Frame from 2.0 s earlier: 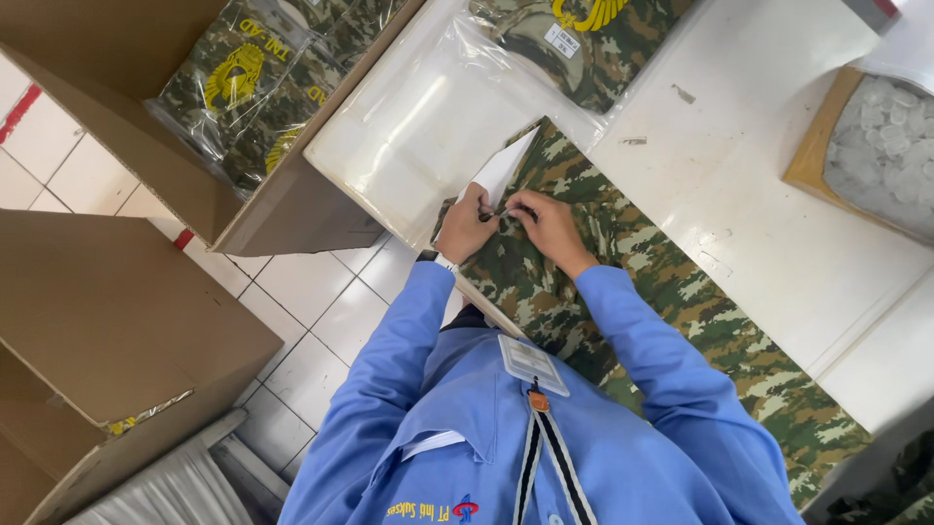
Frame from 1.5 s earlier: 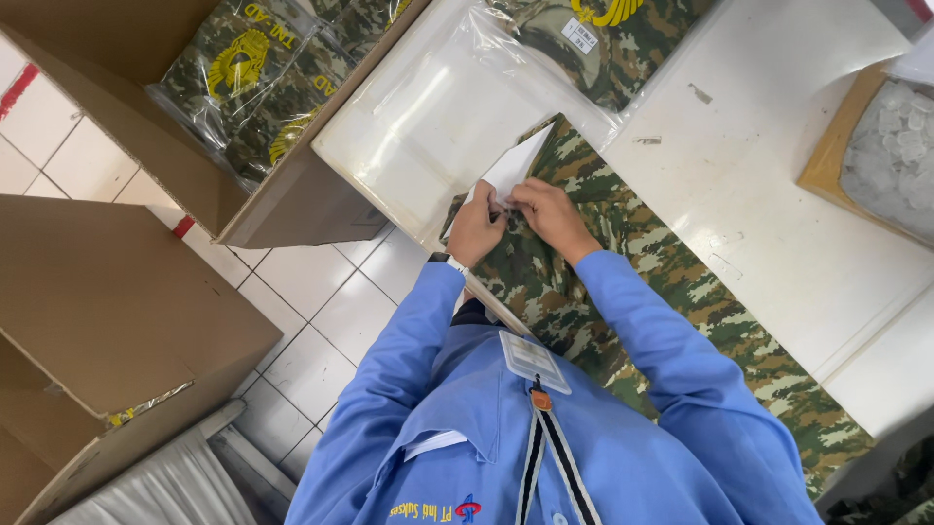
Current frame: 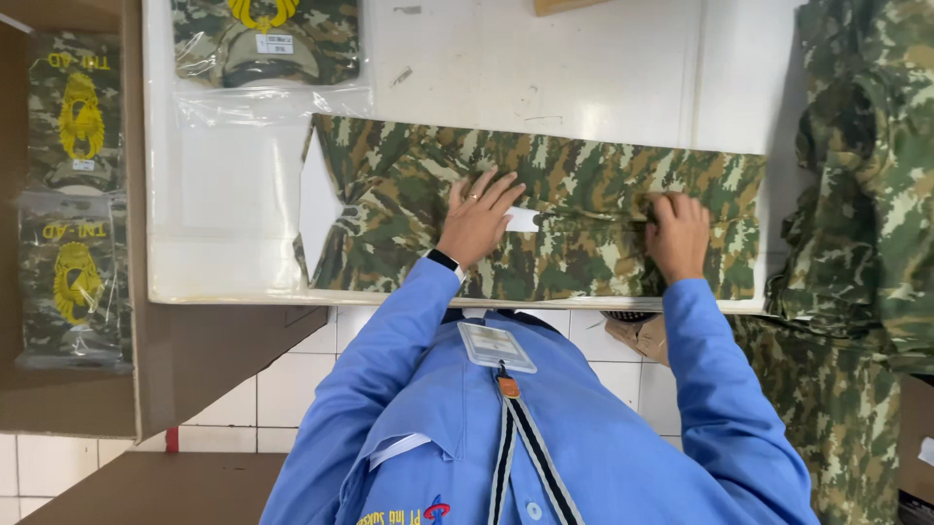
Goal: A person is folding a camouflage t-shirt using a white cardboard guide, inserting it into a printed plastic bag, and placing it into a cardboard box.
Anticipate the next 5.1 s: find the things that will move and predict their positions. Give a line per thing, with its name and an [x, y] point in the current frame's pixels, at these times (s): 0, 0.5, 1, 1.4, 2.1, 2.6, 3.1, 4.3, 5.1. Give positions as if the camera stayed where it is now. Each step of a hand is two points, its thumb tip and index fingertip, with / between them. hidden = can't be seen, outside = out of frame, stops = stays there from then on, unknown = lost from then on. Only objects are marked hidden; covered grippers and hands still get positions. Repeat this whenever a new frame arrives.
camouflage t-shirt: [540, 197] [534, 208] [484, 181] [404, 216] [410, 246] [403, 244] [401, 241] [440, 68] [460, 138]
white cardboard sheet: [318, 201] [318, 201] [318, 201] [318, 201] [334, 160] [330, 152] [329, 152] hidden hidden
left hand: [503, 225]/[516, 194] [523, 242]/[516, 231] [511, 238]/[513, 227] [337, 282]/[338, 278] [309, 226]/[304, 224] [277, 217]/[262, 221] [283, 213]/[262, 219] [335, 202]/[367, 188] [372, 249]/[387, 241]
right hand: [657, 233]/[653, 210] [763, 249]/[749, 224] [621, 170]/[655, 140] [350, 157]/[345, 137] [397, 148]/[399, 134] [392, 141]/[404, 131] [320, 240]/[321, 234] [556, 146]/[553, 141] outside

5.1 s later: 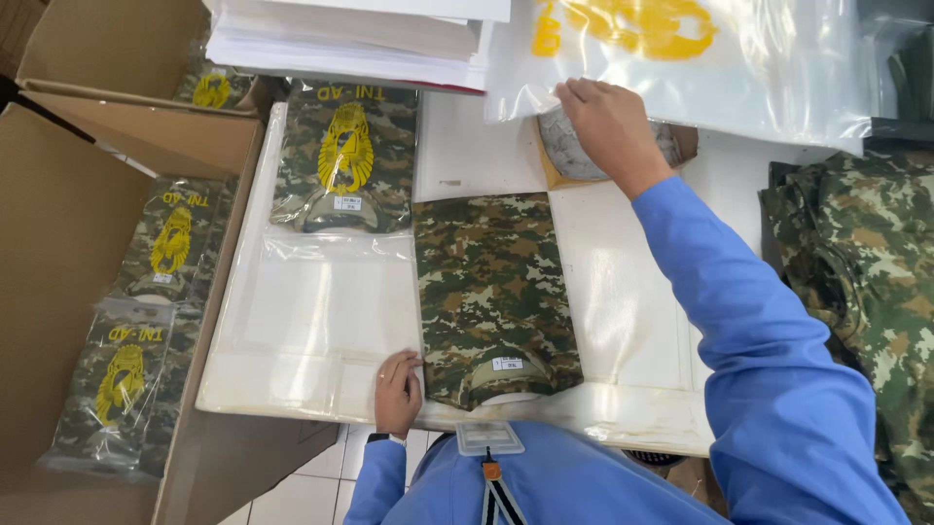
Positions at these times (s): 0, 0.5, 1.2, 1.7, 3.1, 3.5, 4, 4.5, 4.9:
camouflage t-shirt: [493, 296] [493, 296] [493, 296] [493, 296] [493, 296] [493, 296] [493, 296] [499, 300] [599, 375]
clear plastic bag with yellow print: [671, 51] [687, 42] [581, 358] [566, 347] [372, 354] [391, 304] [359, 189] [373, 206] [421, 207]
left hand: [410, 377]/[424, 371] [409, 372]/[416, 361] [507, 363]/[494, 341] [461, 357]/[447, 331] [370, 292]/[356, 289] [479, 343]/[491, 324] [423, 277]/[428, 269] [437, 267]/[443, 253] [494, 278]/[501, 268]
right hand: [580, 116]/[566, 92] outside [570, 412]/[568, 380] [681, 343]/[693, 339] [471, 319]/[467, 315] [439, 300]/[428, 287] [415, 305]/[416, 297] [546, 276]/[564, 267] [631, 331]/[633, 312]

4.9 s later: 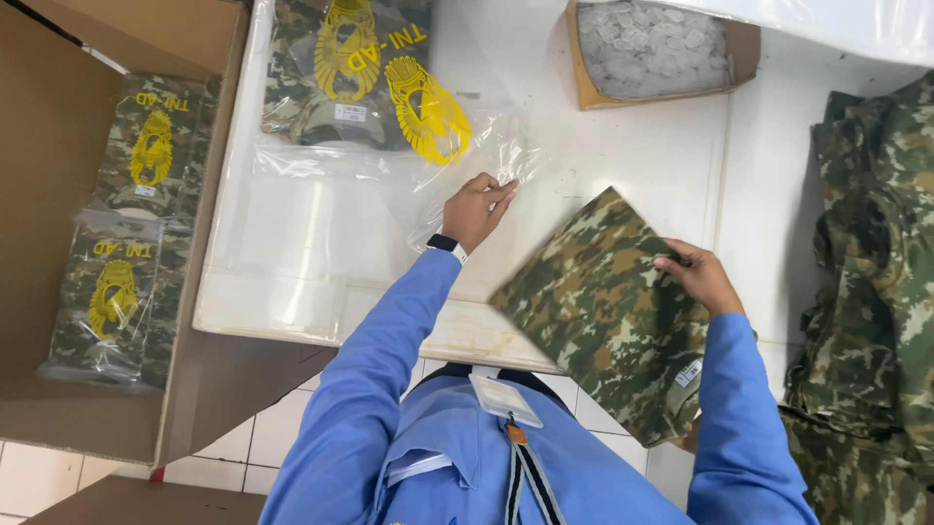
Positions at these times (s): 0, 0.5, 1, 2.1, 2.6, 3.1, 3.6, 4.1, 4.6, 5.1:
camouflage t-shirt: [613, 311] [582, 290] [581, 291] [574, 251] [513, 276] [494, 265] [494, 265] [512, 251] [457, 142] [343, 47]
clear plastic bag with yellow print: [433, 117] [500, 121] [503, 123] [489, 116] [504, 106] [506, 112] [489, 266] [510, 260] [452, 154] [339, 55]
left hand: [512, 203]/[519, 193] [555, 230]/[569, 220] [465, 250]/[453, 239] [473, 249]/[473, 248] [428, 227]/[424, 215] [423, 231]/[414, 236] [407, 395]/[400, 407] [436, 335]/[402, 315] [313, 259]/[311, 242] [307, 285]/[294, 269]
right hand: [653, 268]/[656, 247] [623, 243]/[627, 222] [613, 216]/[611, 200] [490, 266]/[490, 247] [564, 236]/[595, 207] [582, 243]/[590, 247] [569, 411]/[562, 403] [585, 325]/[594, 329] [511, 198]/[518, 185] [398, 66]/[415, 59]

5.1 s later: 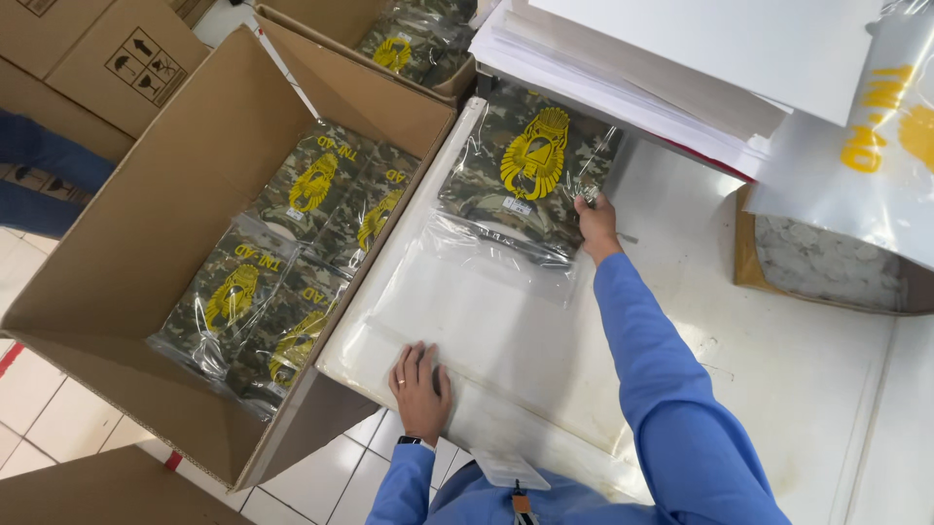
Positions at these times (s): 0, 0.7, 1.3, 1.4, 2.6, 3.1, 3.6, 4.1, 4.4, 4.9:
camouflage t-shirt: hidden hidden outside outside outside outside outside [694, 485] [686, 501] outside
left hand: [441, 375]/[435, 355] [442, 380]/[441, 362] [642, 440]/[667, 432] [694, 474]/[719, 473] outside outside outside [602, 368]/[589, 355] [612, 350]/[603, 336] unknown
right hand: [580, 203]/[593, 198] [634, 351]/[635, 332] outside outside outside outside outside [805, 506]/[798, 488] outside unknown

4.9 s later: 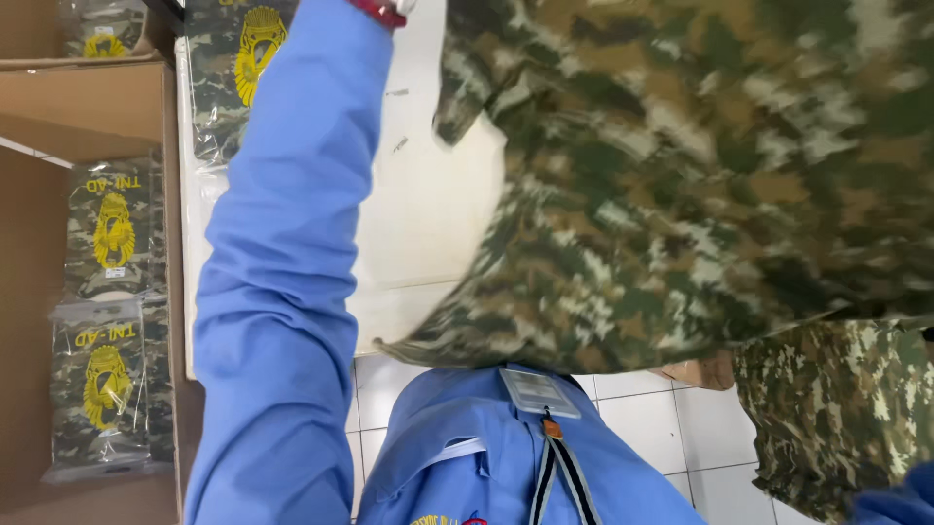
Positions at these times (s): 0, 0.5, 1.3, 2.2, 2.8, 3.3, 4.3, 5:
camouflage t-shirt: [558, 264] [630, 241] [537, 222] [518, 219] [466, 212] stops
white cardboard sheet: hidden hidden hidden hidden outside outside [459, 244] [479, 225]

